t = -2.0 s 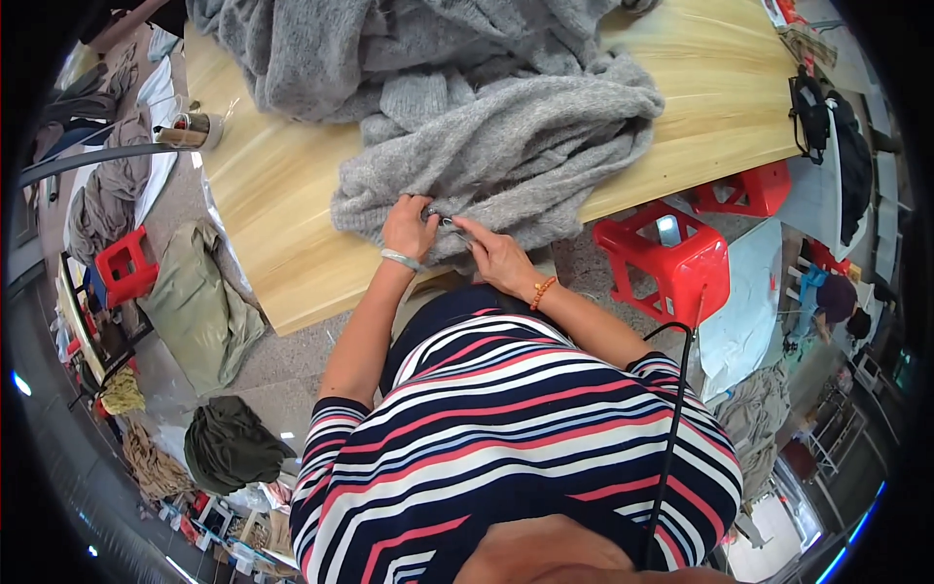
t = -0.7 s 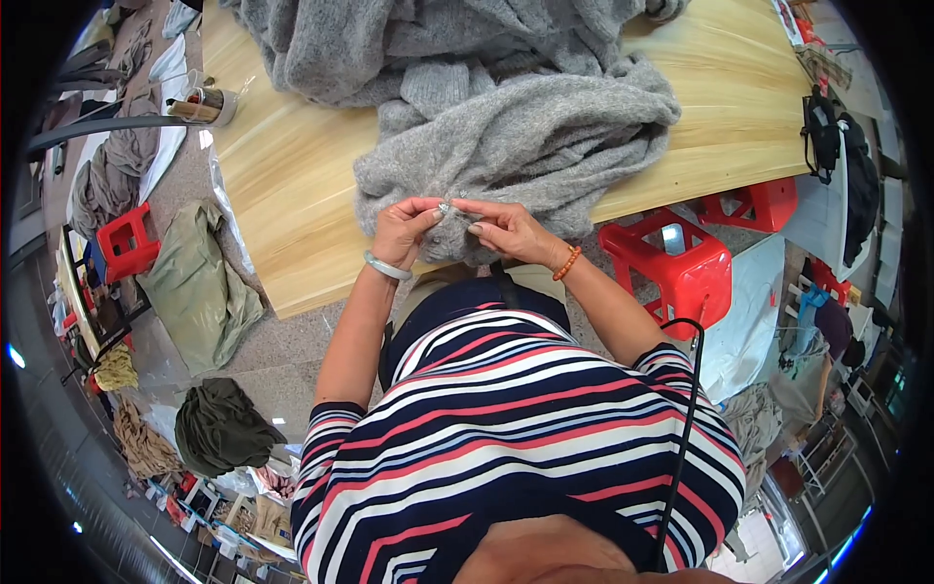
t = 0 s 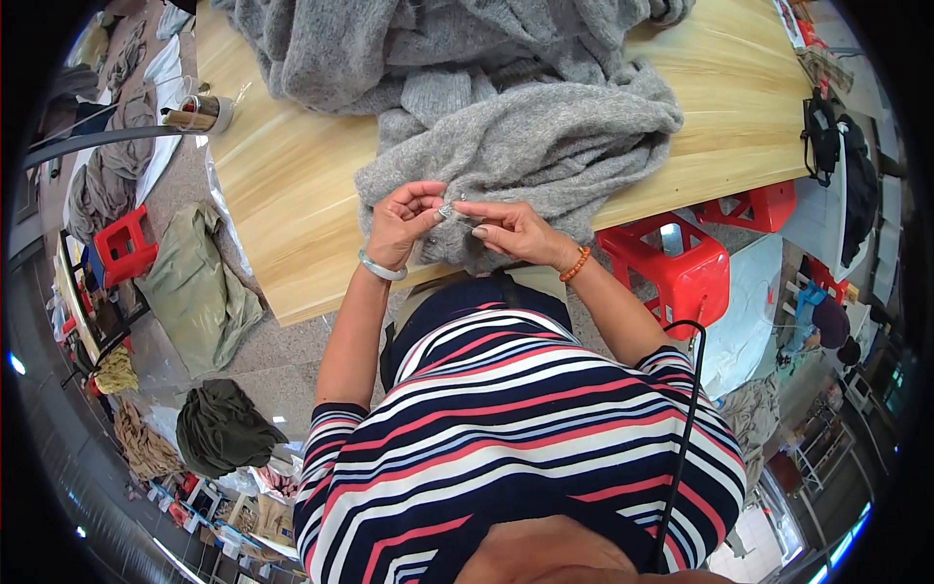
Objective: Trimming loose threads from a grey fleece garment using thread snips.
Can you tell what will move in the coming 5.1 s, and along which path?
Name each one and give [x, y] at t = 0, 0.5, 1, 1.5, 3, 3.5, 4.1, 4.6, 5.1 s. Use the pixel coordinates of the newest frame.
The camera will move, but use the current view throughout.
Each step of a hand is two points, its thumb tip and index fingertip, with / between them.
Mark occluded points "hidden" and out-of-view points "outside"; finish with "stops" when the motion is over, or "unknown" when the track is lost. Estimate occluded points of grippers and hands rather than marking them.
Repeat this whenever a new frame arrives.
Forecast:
metal thread snips: [468, 218] [467, 226] [470, 229] [478, 231] [486, 232] [479, 226] [471, 224] stops
left hand: [440, 215]/[439, 187] [438, 219]/[442, 193] [444, 224]/[447, 198] [449, 219]/[450, 200] [462, 229]/[460, 220] [454, 218]/[454, 213] [442, 212]/[442, 211] [444, 215]/[444, 214] [452, 224]/[452, 217]
right hand: [478, 234]/[455, 208] [482, 237]/[457, 210] [484, 240]/[459, 213] [490, 248]/[470, 215] [494, 247]/[491, 227] [492, 241]/[488, 221] [483, 240]/[479, 220] [482, 248]/[477, 232] [482, 241]/[478, 222]

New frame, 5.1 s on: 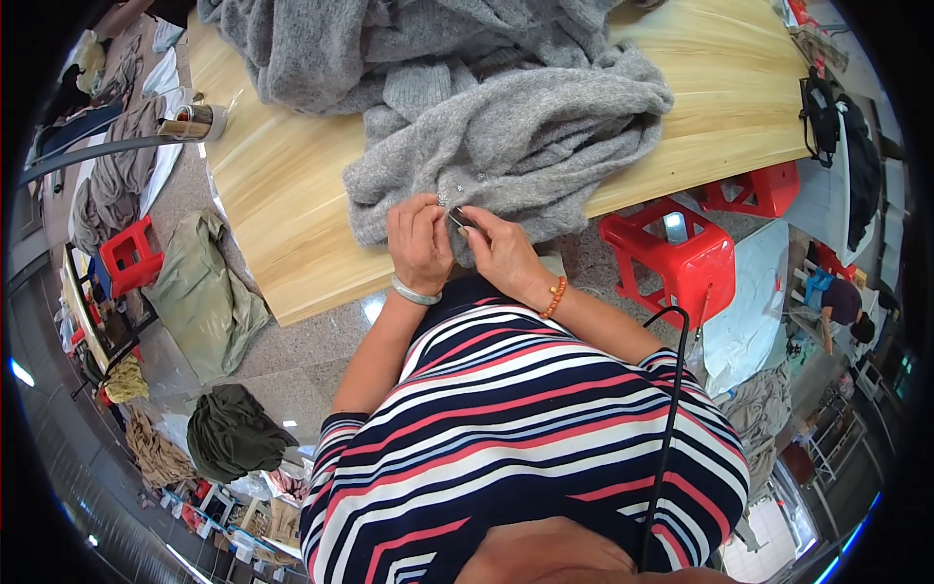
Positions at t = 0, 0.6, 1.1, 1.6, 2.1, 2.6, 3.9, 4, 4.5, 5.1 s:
left hand: [439, 215]/[438, 208] [434, 200]/[429, 192] [445, 211]/[435, 191] [439, 223]/[439, 205] [434, 214]/[436, 202] [451, 226]/[445, 215] [432, 210]/[429, 207] [429, 207]/[426, 208] [427, 209]/[426, 212] [433, 205]/[431, 205]

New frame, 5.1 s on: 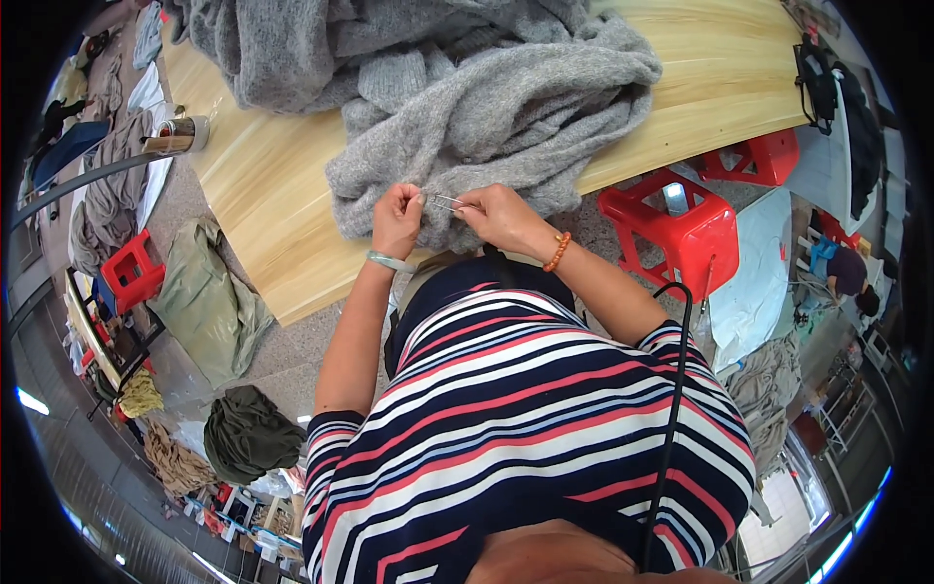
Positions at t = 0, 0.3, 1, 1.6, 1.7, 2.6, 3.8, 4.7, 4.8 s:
metal thread snips: [447, 201] [450, 208] [462, 209] [462, 210] [463, 210] [464, 204] [469, 203] [479, 183] [469, 190]
left hand: [420, 194]/[419, 194] [428, 200]/[426, 200] [446, 211]/[443, 201] [440, 211]/[440, 211] [438, 212]/[439, 212] [441, 205]/[440, 205] [442, 200]/[443, 199] [400, 237]/[395, 224] [401, 237]/[396, 224]
right hand: [461, 212]/[457, 210] [474, 218]/[469, 211] [472, 220]/[478, 233] [477, 219]/[480, 222] [480, 220]/[480, 220] [484, 212]/[484, 208] [482, 217]/[479, 217] [493, 193]/[487, 180] [485, 199]/[480, 187]

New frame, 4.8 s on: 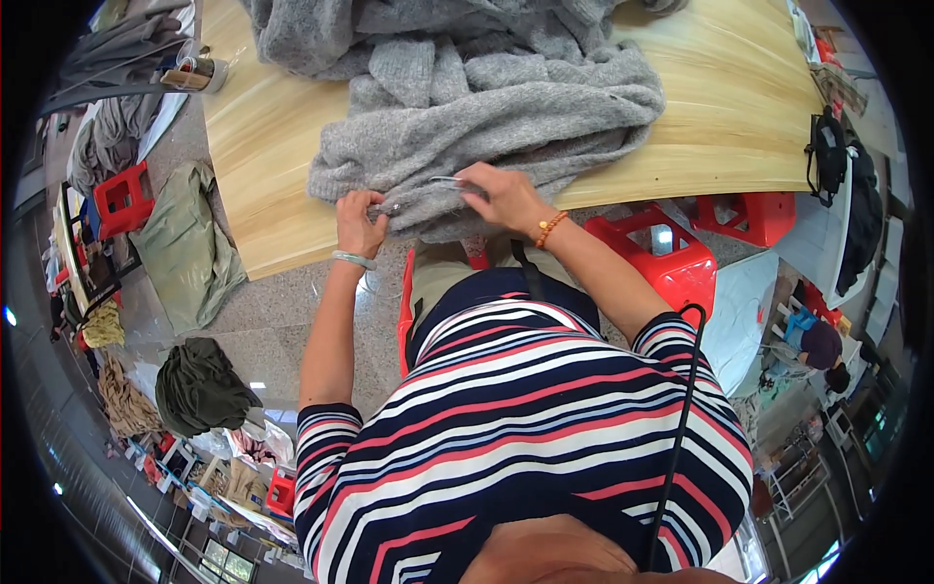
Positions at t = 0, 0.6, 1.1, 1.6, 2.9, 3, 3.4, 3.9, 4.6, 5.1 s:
metal thread snips: [452, 182] [427, 171] [426, 185] [427, 179] [444, 214] [442, 216] [448, 215] [450, 210] [445, 202] [454, 204]
left hand: [380, 215]/[378, 202] [435, 214]/[427, 185] [431, 211]/[429, 207] [429, 216]/[425, 215] [426, 191]/[423, 198] [427, 195]/[422, 201] [430, 196]/[426, 190] [425, 191]/[422, 185] [418, 191]/[421, 184] [421, 190]/[426, 171]
right hand: [466, 194]/[464, 181] [434, 195]/[433, 195] [444, 205]/[443, 197] [431, 205]/[436, 208] [446, 226]/[458, 198] [445, 230]/[458, 195] [452, 232]/[455, 203] [454, 225]/[452, 199] [451, 215]/[441, 192] [462, 218]/[451, 192]

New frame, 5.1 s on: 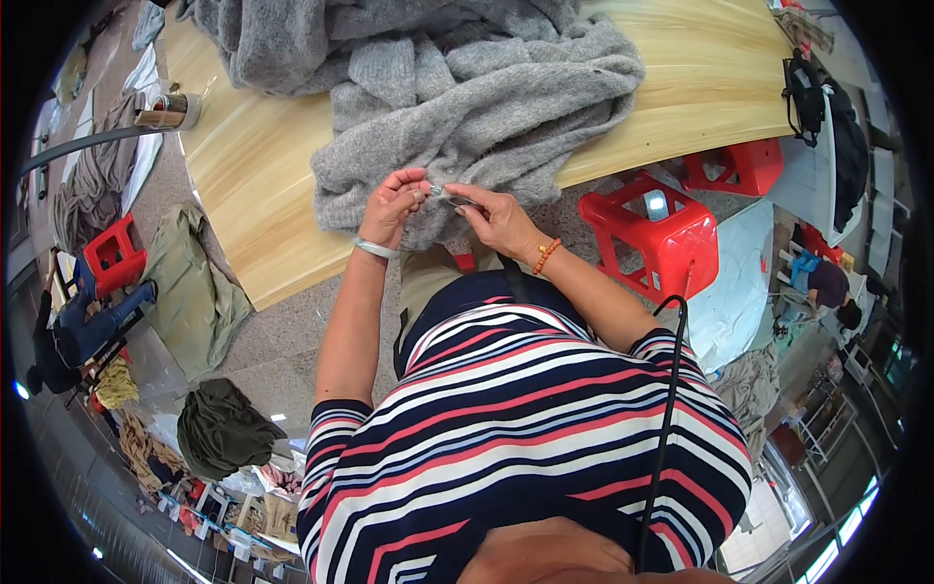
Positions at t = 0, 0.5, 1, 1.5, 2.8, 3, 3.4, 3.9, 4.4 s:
left hand: [419, 191]/[421, 172] [431, 190]/[424, 161] [441, 196]/[439, 163] [431, 197]/[427, 159] [433, 187]/[436, 187] [431, 191]/[434, 193] [434, 191]/[432, 185] [427, 196]/[426, 191] [451, 223]/[438, 193]

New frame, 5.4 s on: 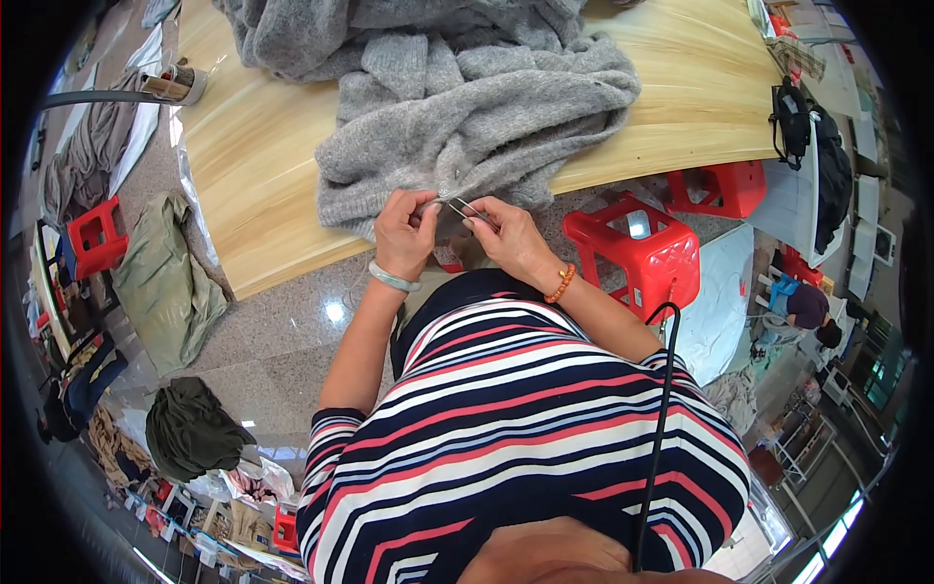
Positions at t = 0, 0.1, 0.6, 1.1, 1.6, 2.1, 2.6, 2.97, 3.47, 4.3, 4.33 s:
metal thread snips: [463, 209] [465, 207] [459, 201] [452, 207] [446, 202] [442, 198] [446, 204] [444, 199] [455, 201] stops
left hand: [435, 207]/[433, 198] [440, 208]/[436, 197] [445, 202]/[439, 195] [442, 206]/[436, 201] [432, 197]/[431, 193] [422, 191]/[418, 191] [426, 193]/[420, 195] [426, 193]/[424, 195] [432, 196]/[431, 193] stops
right hand: [471, 222]/[471, 213] [472, 220]/[473, 209] [469, 217]/[468, 204] [460, 217]/[459, 211] [456, 216]/[455, 212] [454, 211]/[454, 208] [460, 213]/[458, 213] [457, 211]/[460, 218] [468, 209]/[472, 209] stops

